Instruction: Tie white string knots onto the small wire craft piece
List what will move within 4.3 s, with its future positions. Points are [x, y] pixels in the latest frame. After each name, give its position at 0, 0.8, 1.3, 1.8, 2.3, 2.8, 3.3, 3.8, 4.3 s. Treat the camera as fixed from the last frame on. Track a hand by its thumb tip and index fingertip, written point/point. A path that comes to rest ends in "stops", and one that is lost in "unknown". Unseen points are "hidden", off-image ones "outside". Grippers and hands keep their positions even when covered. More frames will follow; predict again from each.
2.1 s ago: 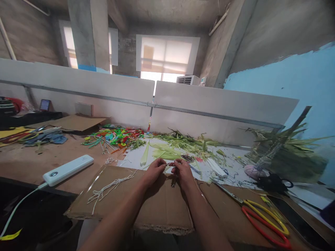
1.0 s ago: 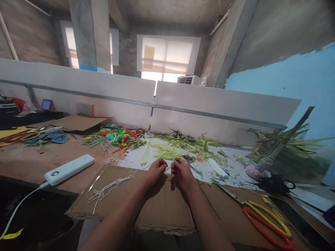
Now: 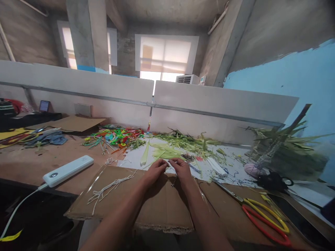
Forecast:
small wire craft piece with white string: [173, 178] [172, 176] [175, 177] [172, 173] [169, 169] [169, 169] [173, 173] [173, 173] [169, 176]
left hand: [169, 164]/[168, 168] [175, 169]/[173, 168] [160, 152]/[156, 155] [163, 159]/[162, 160] [166, 159]/[164, 161] [168, 163]/[165, 163] [176, 164]/[173, 166] [170, 164]/[167, 166] [150, 158]/[149, 162]
right hand: [169, 160]/[169, 161] [169, 160]/[168, 161] [171, 160]/[171, 160] [168, 158]/[167, 161] [170, 162]/[170, 164] [170, 162]/[171, 164] [177, 158]/[176, 160] [177, 157]/[176, 160] [171, 160]/[172, 162]

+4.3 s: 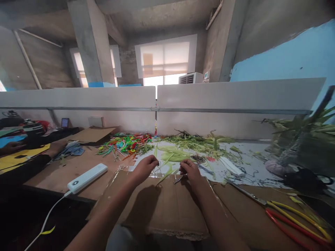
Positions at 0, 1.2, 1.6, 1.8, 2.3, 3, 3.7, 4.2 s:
small wire craft piece with white string: [179, 179] [180, 182] [180, 181] [180, 181] [185, 176] [176, 174] [171, 170] [172, 170]
bunch of white strings: hidden [128, 189] [125, 189] [123, 189] [119, 190] stops
left hand: [158, 162]/[157, 166] [126, 188]/[128, 186] unknown
right hand: [180, 163]/[181, 165] [180, 163]/[183, 166] [191, 158]/[192, 162] [192, 158]/[192, 162] [189, 157]/[188, 161] [179, 167]/[178, 166] [176, 166]/[174, 162] [174, 166]/[175, 167]

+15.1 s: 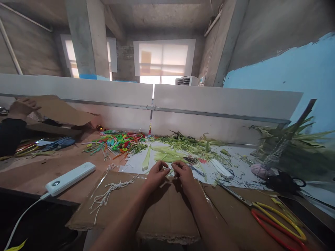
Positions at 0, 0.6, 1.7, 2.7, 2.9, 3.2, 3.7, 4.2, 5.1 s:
small wire craft piece with white string: [171, 174] [172, 172] [174, 171] [166, 172] [163, 173] [164, 171] [169, 171] stops
left hand: [170, 167]/[167, 169] [170, 166]/[170, 171] [174, 168]/[174, 173] [166, 161]/[166, 166] [162, 159]/[162, 164] [164, 160]/[164, 164] [171, 165]/[170, 170] stops
right hand: [172, 163]/[173, 166] [173, 162]/[174, 164] [174, 161]/[174, 163] [176, 161]/[176, 164] [181, 160]/[181, 163] [178, 161]/[178, 163] [170, 165]/[170, 165] stops

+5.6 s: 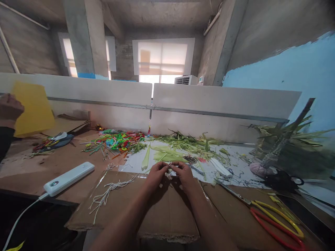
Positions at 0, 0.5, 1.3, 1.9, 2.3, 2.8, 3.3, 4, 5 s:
left hand: [171, 166]/[169, 169] [170, 166]/[168, 168] [169, 166]/[168, 169] [170, 166]/[169, 170] [169, 166]/[169, 170] [169, 167]/[169, 168] [168, 167]/[170, 169] [166, 169]/[167, 170] [160, 162]/[158, 161]

